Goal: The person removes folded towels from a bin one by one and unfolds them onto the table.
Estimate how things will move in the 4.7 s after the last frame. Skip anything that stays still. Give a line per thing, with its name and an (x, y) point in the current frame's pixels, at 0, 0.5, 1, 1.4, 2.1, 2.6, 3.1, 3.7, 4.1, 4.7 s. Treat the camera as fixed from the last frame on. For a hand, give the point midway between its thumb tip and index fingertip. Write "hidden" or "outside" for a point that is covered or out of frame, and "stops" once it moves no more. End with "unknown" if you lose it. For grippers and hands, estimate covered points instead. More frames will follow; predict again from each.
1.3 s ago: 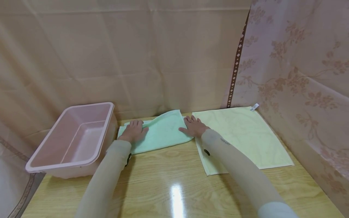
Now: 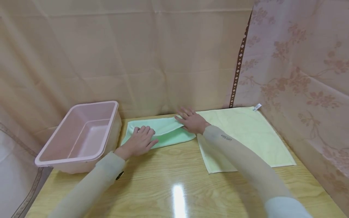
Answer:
mint green towel: (161, 133) (159, 132) (158, 133) (160, 141) (160, 151) (161, 154) (161, 154) (162, 154) (162, 155) (163, 148)
left hand: (155, 138) (155, 139) (156, 146) (156, 162) (158, 184) (152, 173) (150, 174) (154, 149) (155, 142) (155, 136)
right hand: (178, 122) (182, 129) (183, 136) (186, 156) (188, 181) (190, 168) (194, 173) (187, 141) (186, 132) (185, 127)

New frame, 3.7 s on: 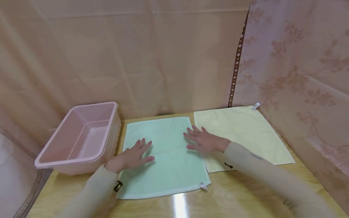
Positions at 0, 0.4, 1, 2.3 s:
left hand: (153, 149) (154, 142) (155, 136) unknown
right hand: (186, 141) (185, 131) (185, 127) (186, 126)

